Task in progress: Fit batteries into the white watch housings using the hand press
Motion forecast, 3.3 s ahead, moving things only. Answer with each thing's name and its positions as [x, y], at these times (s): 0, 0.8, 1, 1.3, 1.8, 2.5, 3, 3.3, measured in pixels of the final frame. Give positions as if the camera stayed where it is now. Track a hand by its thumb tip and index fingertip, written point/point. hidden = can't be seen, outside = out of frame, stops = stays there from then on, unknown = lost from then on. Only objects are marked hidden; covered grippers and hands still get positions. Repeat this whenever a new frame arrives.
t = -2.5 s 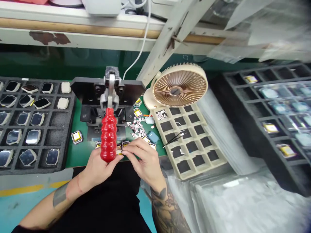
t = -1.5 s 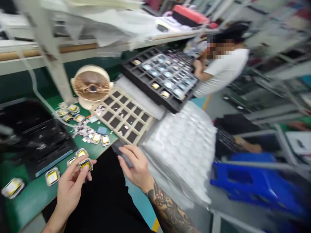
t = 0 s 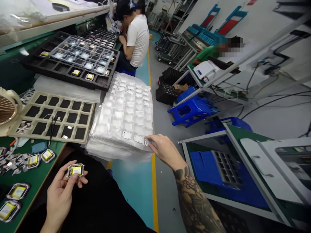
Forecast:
white watch housing with battery: [76, 170] outside outside outside outside outside outside outside
white watch back cover: [148, 141] outside outside outside outside outside outside outside
left hand: [78, 170]/[75, 161] [1, 217]/outside outside outside outside outside outside outside
right hand: [150, 144]/[147, 140] outside outside outside outside unknown

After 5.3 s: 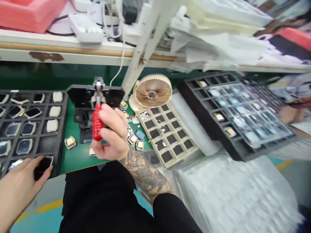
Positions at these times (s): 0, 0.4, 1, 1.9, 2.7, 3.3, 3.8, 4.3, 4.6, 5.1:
black tweezers: [156, 135] [160, 134] [130, 150] [127, 146] [137, 98] [130, 128] [126, 147] [123, 141] stops
white watch housing with battery: hidden [78, 154] [102, 146] [97, 144] [99, 144] [89, 146] [90, 149] [105, 151] [117, 148] [112, 151]
right hand: [96, 135]/[96, 131] [163, 138]/[157, 134] [118, 150]/[116, 147] [119, 148]/[118, 143] [133, 99]/[132, 96] unknown

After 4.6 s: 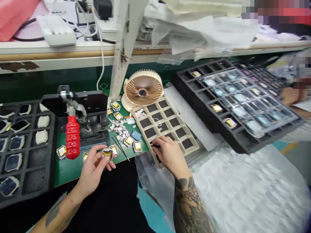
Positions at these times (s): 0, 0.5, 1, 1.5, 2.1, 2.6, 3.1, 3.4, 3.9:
white watch housing with battery: [107, 154] [104, 157] [99, 158] [117, 166] [132, 174] [102, 159] [98, 157] [87, 152] [76, 155]
white watch back cover: hidden hidden hidden hidden outside [103, 159] [98, 156] [87, 151] [76, 155]
left hand: [107, 155]/[106, 148] [108, 159]/[110, 158] [103, 158]/[103, 163] [122, 169]/[117, 163] [138, 175]/[133, 163] [101, 162]/[106, 148] [95, 155]/[100, 148] [85, 149]/[89, 144] [81, 159]/[77, 152]
right hand: [153, 145]/[153, 146] [131, 148]/[130, 146] [100, 165]/[99, 154] [167, 185]/[170, 172] outside/[247, 224] [108, 164]/[103, 157] [102, 153]/[99, 151] [97, 146]/[97, 134] unknown

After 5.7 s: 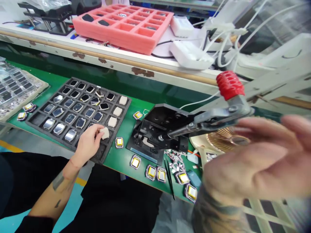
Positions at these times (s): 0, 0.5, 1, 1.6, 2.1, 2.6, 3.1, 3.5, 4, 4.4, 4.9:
red hand press lever: [230, 86] [205, 119] [176, 158] stops
black tweezers: [170, 178] [170, 178] [170, 178] [224, 211] [216, 211] [203, 200] [216, 212] outside [240, 223] [175, 176] [177, 182]
white watch housing with battery: hidden [84, 141] [110, 154] [152, 174] [160, 173] [168, 178] [165, 176] [164, 170] [158, 170] [159, 175] [168, 184]
left hand: [103, 132]/[106, 129] [85, 143]/[83, 137] unknown

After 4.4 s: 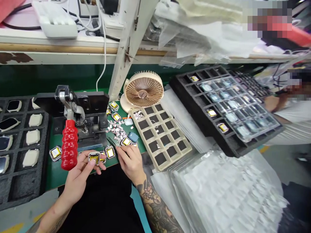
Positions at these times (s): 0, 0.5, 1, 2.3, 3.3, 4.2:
white watch housing with battery: [94, 159] [102, 160] [100, 160] [95, 159] [123, 176] [107, 163]
left hand: [96, 158]/[99, 155] [104, 160]/[105, 156] [102, 160]/[104, 155] [98, 161]/[102, 158] [129, 181]/[125, 168] [111, 171]/[108, 149]
right hand: [119, 153]/[114, 147] [160, 148]/[159, 150] [160, 148]/[160, 151] [100, 156]/[95, 155] outside/[226, 221] [134, 172]/[132, 165]

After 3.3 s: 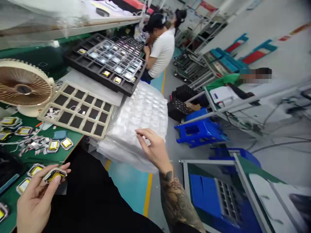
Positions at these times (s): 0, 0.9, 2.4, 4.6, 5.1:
white watch housing with battery: [55, 175] [25, 183] outside hidden hidden
white watch back cover: hidden [47, 163] outside hidden hidden
left hand: [61, 174]/[58, 166] [30, 187]/[24, 169] outside outside outside
right hand: [138, 139]/[134, 135] [57, 164]/[43, 162] unknown

